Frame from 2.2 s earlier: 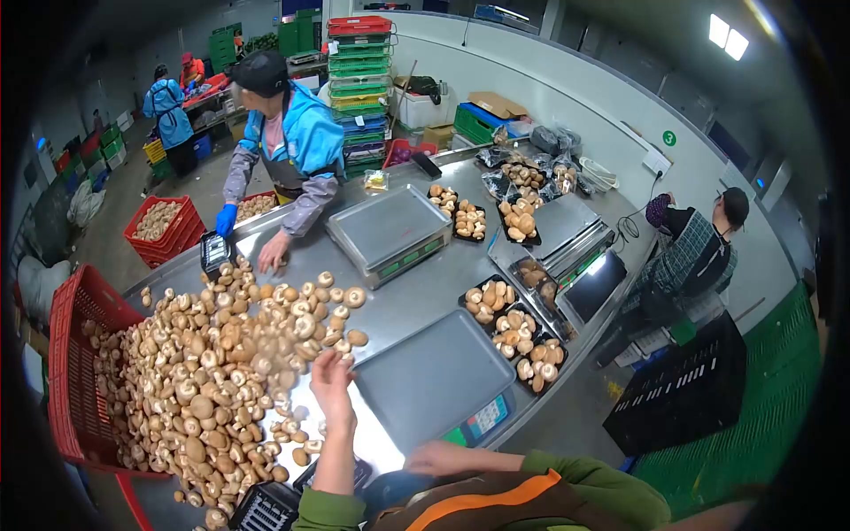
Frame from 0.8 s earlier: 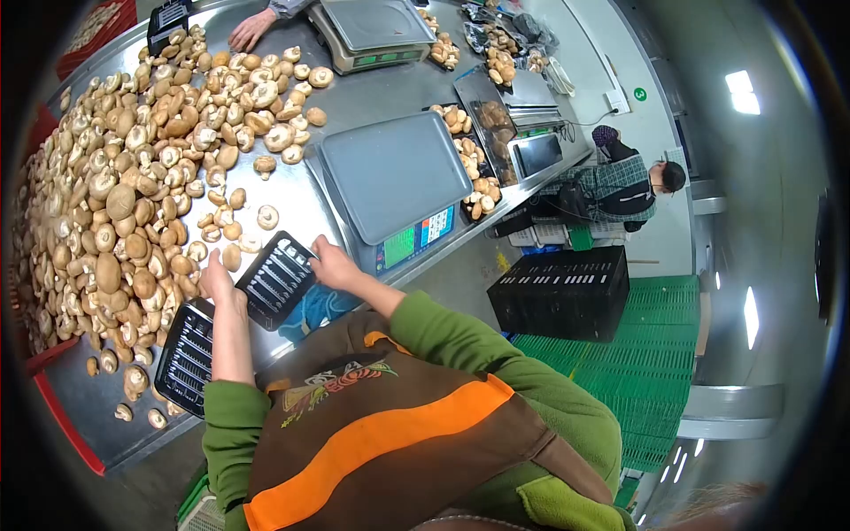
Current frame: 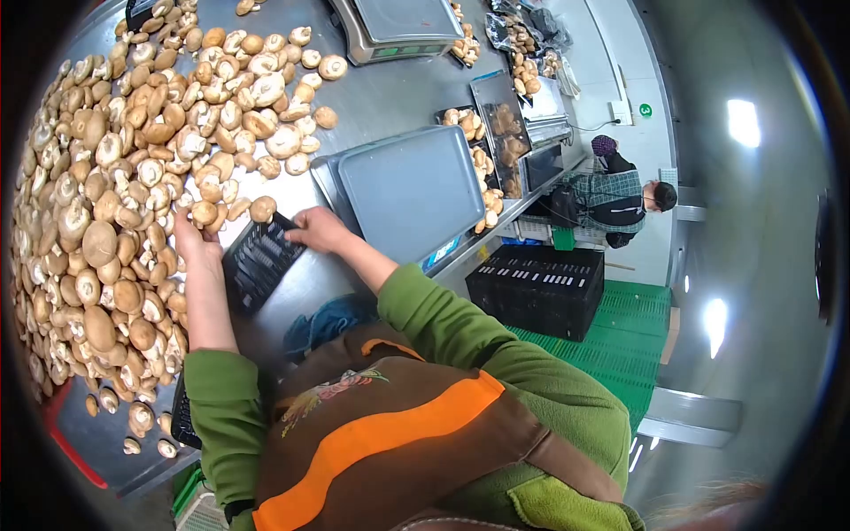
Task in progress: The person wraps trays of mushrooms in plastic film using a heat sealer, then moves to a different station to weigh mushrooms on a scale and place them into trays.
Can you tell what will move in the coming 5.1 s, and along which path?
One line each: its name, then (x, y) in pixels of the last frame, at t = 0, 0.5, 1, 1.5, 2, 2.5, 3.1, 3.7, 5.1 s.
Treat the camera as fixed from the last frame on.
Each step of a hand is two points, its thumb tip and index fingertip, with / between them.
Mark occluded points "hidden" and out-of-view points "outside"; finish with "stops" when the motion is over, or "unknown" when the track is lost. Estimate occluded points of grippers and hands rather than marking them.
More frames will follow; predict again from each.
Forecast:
black plastic tray: (260, 262) (285, 327) (287, 322) (282, 344) (270, 280) (261, 256) (237, 260) (240, 215) (232, 215)
left hand: (183, 206)/(191, 209) (191, 202)/(198, 198) (189, 200)/(199, 198) (187, 202)/(198, 202) (185, 201)/(195, 204) (195, 189)/(202, 192) (202, 170)/(205, 176) (212, 126)/(203, 145) (230, 236)/(203, 189)
right hand: (290, 238)/(305, 233) (322, 295)/(326, 286) (322, 285)/(337, 285) (298, 295)/(295, 293) (312, 241)/(317, 243) (294, 227)/(296, 237) (268, 240)/(265, 239) (281, 192)/(278, 192) (281, 194)/(273, 183)

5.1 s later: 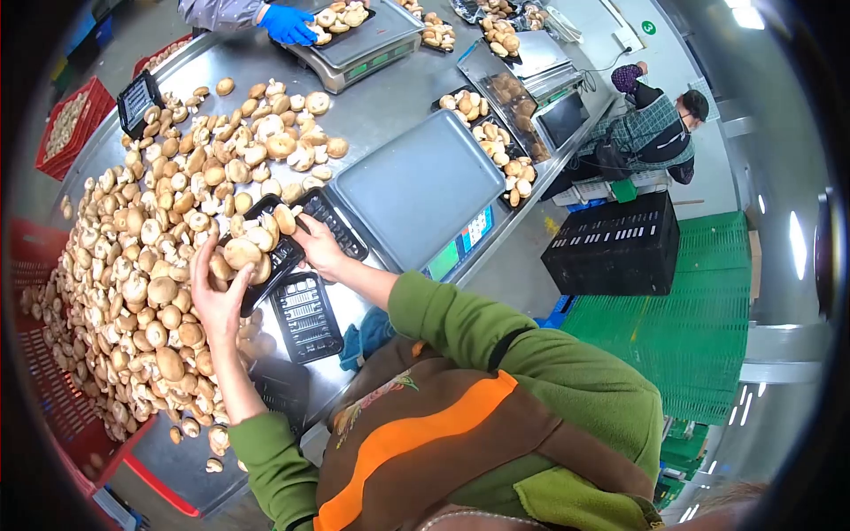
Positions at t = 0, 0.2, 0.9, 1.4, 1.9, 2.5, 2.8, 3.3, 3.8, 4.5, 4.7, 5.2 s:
black plastic tray: (255, 252) (278, 239) (412, 190) (410, 190) (410, 190) (410, 190) (410, 190) (410, 190) (410, 190) (413, 191) (418, 186) (434, 100)
round tan mushroom: (284, 219) (284, 219) (284, 219) (284, 219) (284, 219) (494, 158) (413, 199) (392, 199) stops
small pale mushroom: hidden hidden (494, 175) (494, 175) (494, 175) (494, 175) (494, 175) (494, 175) (473, 182) (437, 164) (432, 164) hidden
small brown mushroom: hidden hidden hidden hidden (295, 280) (388, 222) (381, 224) (384, 222) (384, 222) (384, 222) (384, 222) hidden
left hand: (246, 266)/(215, 237) (255, 258)/(224, 234) (386, 190)/(382, 183) (306, 278)/(298, 274) (301, 260)/(296, 255) (420, 215)/(407, 194) (411, 217)/(395, 200) (349, 231)/(322, 226) (394, 216)/(363, 201) (424, 204)/(387, 184) (420, 203)/(380, 183) (445, 105)/(416, 80)
right hand: (290, 224)/(282, 217) (317, 212)/(309, 205) (457, 181)/(461, 168) (497, 166)/(492, 161) (502, 158)/(501, 142) (475, 166)/(475, 144) (438, 197)/(428, 180) (489, 163)/(484, 155) (465, 187)/(468, 179) (453, 176)/(446, 160) (455, 147)/(453, 138) (464, 77)/(466, 77)

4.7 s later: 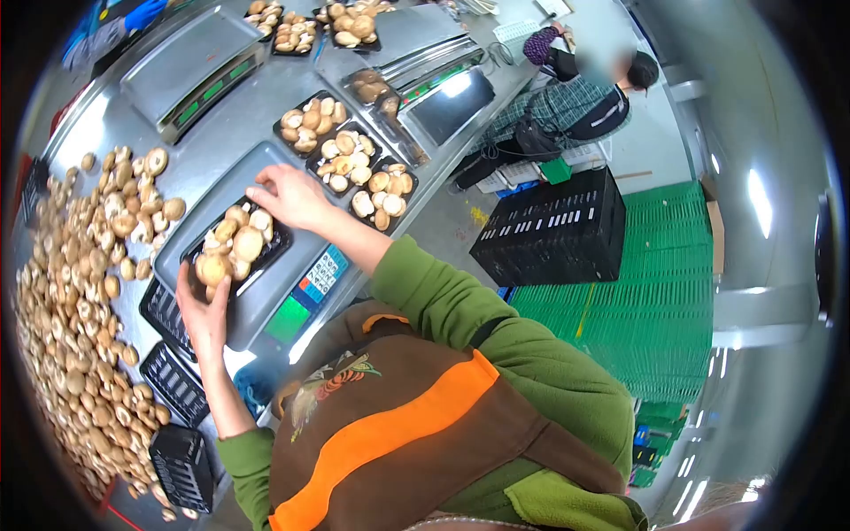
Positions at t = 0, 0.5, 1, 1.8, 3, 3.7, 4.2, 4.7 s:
black plastic tray: (235, 248) (245, 133) (274, 98) stops
black plastic tray: (166, 316) (166, 316) (166, 316) (166, 316) (172, 342) (214, 145) (158, 214) (125, 242)
black plastic tray: hidden hidden hidden hidden (193, 334) (207, 363) stops
left hand: (222, 280)/(184, 264) (230, 150)/(197, 129) (253, 98)/(243, 93) (118, 335)/(119, 338) (167, 381)/(163, 366) (147, 323)/(133, 319) (136, 261)/(97, 262) (118, 287)/(79, 266)
right hand: (245, 203)/(254, 185) (268, 98)/(288, 91) (292, 68)/(291, 71) (163, 193)/(163, 191) (137, 293)/(140, 286) (209, 98)/(214, 89) (148, 176)/(153, 177) (120, 204)/(121, 205)

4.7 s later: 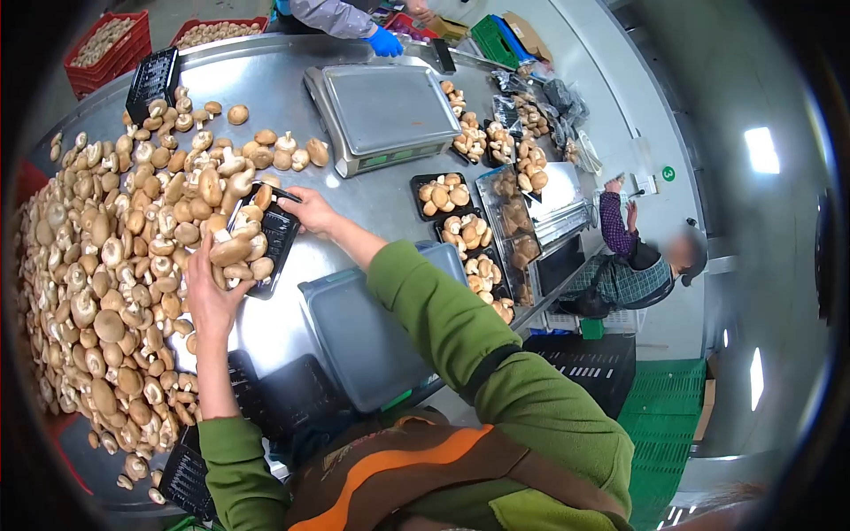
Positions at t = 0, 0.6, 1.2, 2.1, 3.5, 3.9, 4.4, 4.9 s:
black plastic tray: (260, 239) (379, 316) (390, 335) (380, 332) (380, 332) (380, 332) (380, 332) (388, 336)
small brown mushroom: hidden (353, 356) (351, 368) (288, 346) hidden hidden hidden hidden
brown mushroom: hidden hidden hidden hidden (262, 306) (351, 328) (362, 320) (362, 320)
left hand: (246, 287)/(208, 233) (383, 362)/(383, 329) (381, 368)/(376, 357) (285, 315)/(270, 296) (272, 334)/(259, 308) (385, 360)/(370, 337) (360, 378)/(327, 347) (376, 371)/(340, 341)
right hand: (278, 201)/(274, 200) (413, 288)/(405, 285) (443, 320)/(446, 308) (468, 328)/(466, 320) (452, 331)/(447, 324) (462, 325)/(457, 318) (446, 327)/(448, 312) (416, 333)/(422, 295)

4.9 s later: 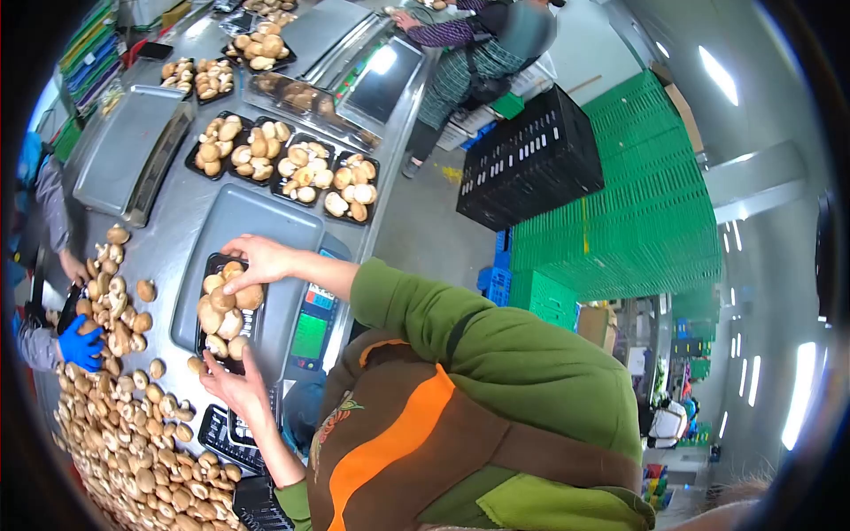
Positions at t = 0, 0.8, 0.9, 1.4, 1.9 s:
black plastic tray: (231, 312) (281, 216) (310, 172) (332, 162) (300, 173)
left hand: (242, 349)/(202, 352) (276, 253)/(239, 237) (301, 213)/(268, 195) (311, 168)/(292, 172) (296, 236)/(266, 222)
right hand: (230, 295)/(227, 253) (301, 178)/(305, 169) (333, 149)/(336, 147) (347, 148)/(352, 151) (365, 141)/(367, 143)

